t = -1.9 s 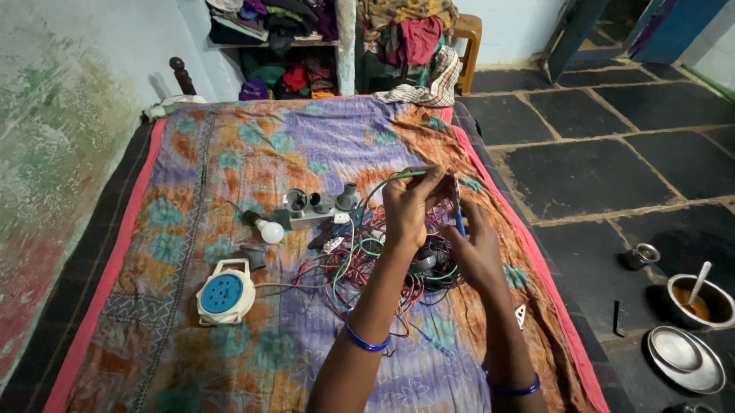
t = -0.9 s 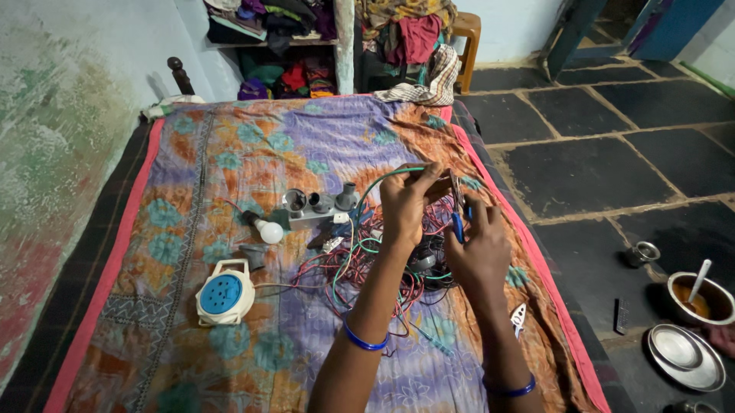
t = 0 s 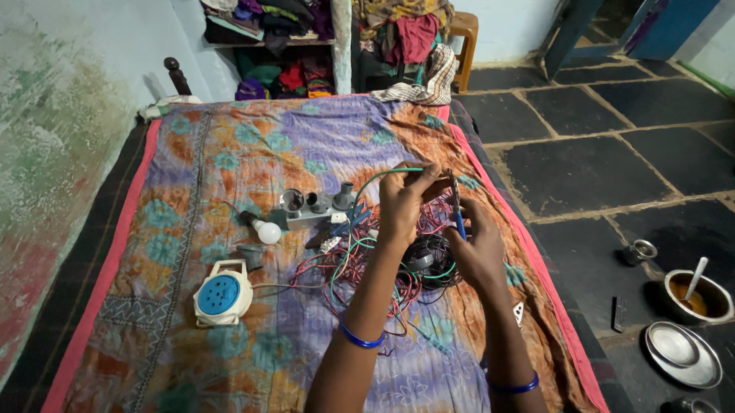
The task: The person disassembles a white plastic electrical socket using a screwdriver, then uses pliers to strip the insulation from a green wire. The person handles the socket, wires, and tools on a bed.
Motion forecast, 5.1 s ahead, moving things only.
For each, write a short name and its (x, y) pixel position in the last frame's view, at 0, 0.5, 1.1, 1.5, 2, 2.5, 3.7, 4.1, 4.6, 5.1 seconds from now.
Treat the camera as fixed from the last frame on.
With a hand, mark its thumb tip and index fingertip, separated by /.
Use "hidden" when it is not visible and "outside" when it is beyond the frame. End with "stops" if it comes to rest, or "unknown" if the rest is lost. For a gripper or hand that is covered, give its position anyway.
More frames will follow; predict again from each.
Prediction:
green wire: (363, 188) (363, 190) (361, 186) (363, 187) (364, 187) (366, 189) (407, 254) (414, 261) stops
small blue-handled wire stripper: (457, 208) (454, 207) (460, 208) (457, 207) (499, 193) (456, 209) (473, 209) (470, 212) (499, 192) (466, 202)
left hand: (433, 166)/(434, 168) (432, 169)/(432, 172) (436, 168)/(434, 170) (432, 168)/(433, 171) (429, 164)/(432, 165) (432, 165)/(435, 170) (423, 172)/(419, 202) (440, 185)/(447, 192) (427, 172)/(434, 174) (429, 162)/(428, 171)
right hand: (446, 229)/(458, 198) (449, 230)/(449, 211) (449, 229)/(462, 194) (450, 228)/(454, 210) (483, 217)/(484, 185) (450, 235)/(464, 183) (466, 226)/(478, 188) (468, 226)/(474, 186) (486, 221)/(483, 179) (456, 236)/(459, 188)

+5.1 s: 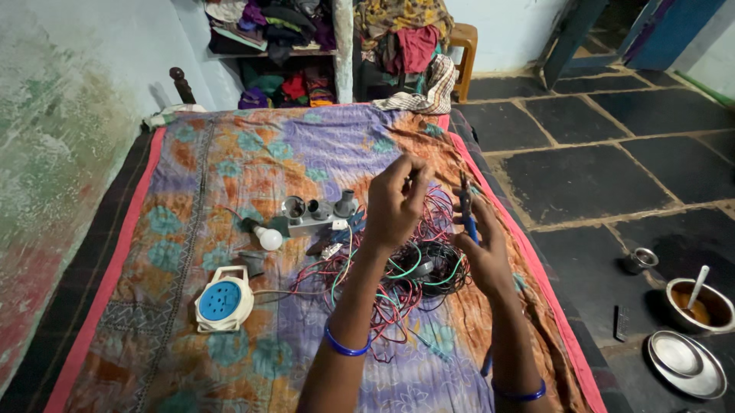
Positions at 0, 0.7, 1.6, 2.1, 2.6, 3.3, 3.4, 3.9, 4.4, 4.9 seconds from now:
small blue-handled wire stripper: (466, 206) (454, 214) (468, 210) (459, 214) (454, 213) (455, 208) (455, 208) (453, 212) (463, 211) (455, 210)
left hand: (429, 166)/(429, 176) (417, 170)/(426, 163) (426, 178)/(436, 174) (418, 174)/(427, 167) (415, 170)/(427, 175) (426, 180)/(434, 180) (427, 182)/(434, 183) (427, 185)/(433, 185) (428, 183)/(433, 180) (423, 179)/(430, 175)

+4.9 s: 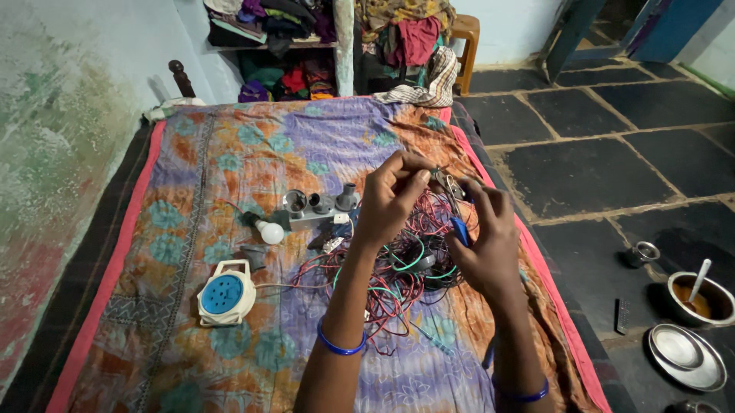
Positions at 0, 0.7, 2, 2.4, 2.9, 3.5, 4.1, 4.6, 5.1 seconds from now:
green wire: (418, 255) (420, 254) (415, 252) (416, 251) (414, 250) (399, 260) (411, 252) (400, 244) (403, 259)
right hand: (451, 234)/(464, 178) (453, 232)/(466, 179) (453, 236)/(462, 187) (456, 231)/(461, 199) (452, 232)/(467, 185) (455, 230)/(464, 195) (454, 233)/(469, 184) (452, 232)/(463, 189) (456, 228)/(468, 191)

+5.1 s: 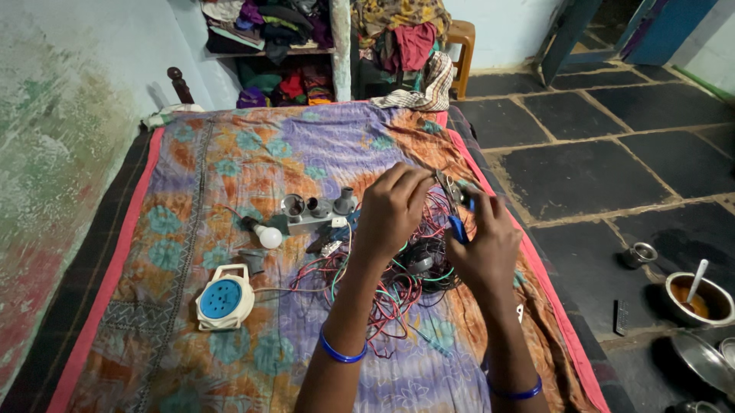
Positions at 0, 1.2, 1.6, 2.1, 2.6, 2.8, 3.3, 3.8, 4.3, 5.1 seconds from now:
green wire: (400, 262) (406, 253) (408, 254) (407, 254) (408, 254) (411, 255) (415, 259) (413, 256) (410, 256) (387, 252)
small blue-handled wire stripper: (456, 204) (457, 204) (456, 203) (456, 204) (460, 200) (464, 200) (475, 203) (477, 197) (476, 197) (483, 209)
left hand: (428, 180)/(427, 175) (433, 177)/(430, 181) (427, 178)/(428, 176) (430, 177)/(428, 176) (428, 173)/(424, 179) (432, 176)/(431, 181) (432, 170)/(438, 180) (437, 175)/(442, 176) (434, 180)/(437, 185) (434, 194)/(428, 200)
right hand: (452, 230)/(463, 192) (458, 232)/(463, 197) (450, 230)/(468, 182) (452, 229)/(462, 192) (453, 231)/(474, 177) (458, 236)/(474, 180) (467, 236)/(482, 178) (478, 230)/(495, 171) (479, 227)/(492, 172) (491, 222)/(490, 183)

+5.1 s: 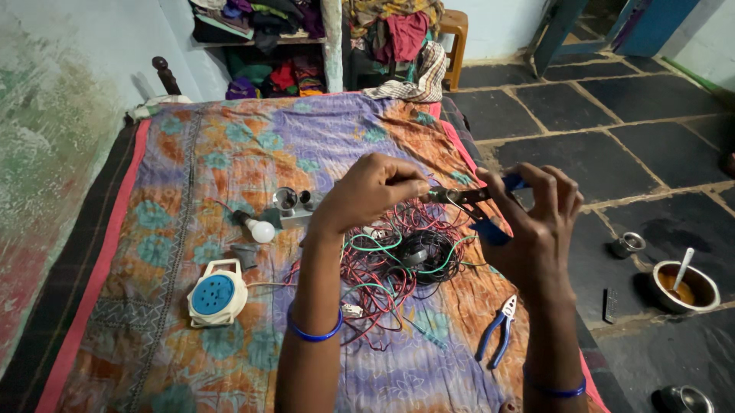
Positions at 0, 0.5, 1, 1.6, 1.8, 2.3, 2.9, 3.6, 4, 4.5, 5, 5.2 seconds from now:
green wire: (379, 248) (380, 240) (377, 246) (394, 258) (398, 259) (406, 260) (410, 262) (412, 180) (358, 171) (347, 165) (283, 167) (304, 169)
small blue-handled wire stripper: (475, 202) (486, 210) (478, 223) (475, 223) (476, 211) (466, 201) (467, 204) (469, 193) (431, 209) (451, 211) (465, 205) (459, 203)
left hand: (425, 188)/(420, 194) (431, 196)/(428, 188) (438, 201)/(438, 189) (429, 179)/(443, 171) (433, 179)/(443, 173) (434, 169)/(438, 166) (435, 172)/(439, 168) (452, 181)/(453, 185) (412, 160)/(423, 156) (425, 155)/(437, 154) (406, 138)/(421, 148) (421, 142)/(432, 155)
right hand: (483, 216)/(481, 176) (484, 236)/(477, 184) (483, 254)/(463, 239) (459, 252)/(456, 197) (461, 242)/(464, 181) (457, 229)/(470, 170) (457, 223)/(464, 176) (465, 215)/(478, 184) (427, 237)/(431, 210) (453, 225)/(450, 194) (468, 231)/(487, 171) (462, 228)/(478, 165)

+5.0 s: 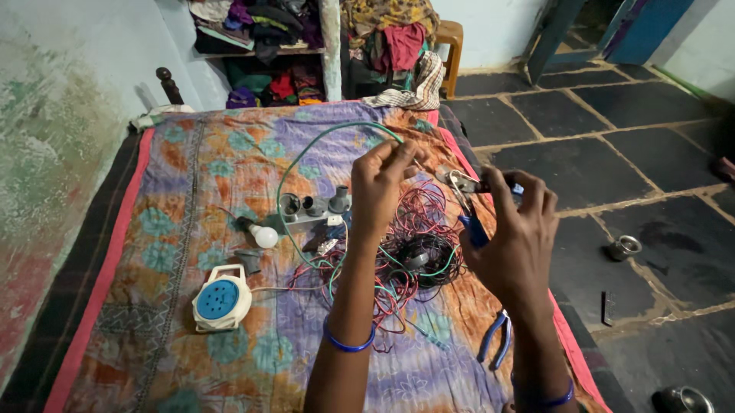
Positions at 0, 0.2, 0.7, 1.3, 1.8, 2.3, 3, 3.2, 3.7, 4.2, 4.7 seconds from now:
green wire: (289, 170) (310, 172) (309, 173) (266, 155) (332, 202) (330, 185) (370, 115) (356, 92) (318, 164) (320, 168) (319, 171)
small blue-handled wire stripper: (471, 195) (468, 191) (468, 189) (479, 235) (455, 300) (456, 315) stops
blue-handled pliers with silver jaws: (500, 332) (500, 332) (500, 332) (500, 332) (500, 332) (502, 316) (517, 288) (513, 240) (455, 200) (448, 194) (448, 192)
left hand: (408, 142)/(422, 151) (423, 146)/(433, 158) (425, 150)/(434, 160) (371, 128)/(386, 123) (443, 176)/(451, 167) (427, 167)/(429, 156) (459, 67)/(464, 77) (450, 82)/(450, 93) (407, 133)/(412, 135) stops
right hand: (468, 231)/(486, 173) (463, 228)/(477, 167) (464, 226)/(480, 166) (470, 247)/(469, 241) (433, 306)/(459, 303) (492, 318)/(506, 321) (499, 293)/(499, 292) (493, 257)/(494, 252) (454, 232)/(457, 219) (456, 228)/(454, 212) (461, 225)/(456, 208)

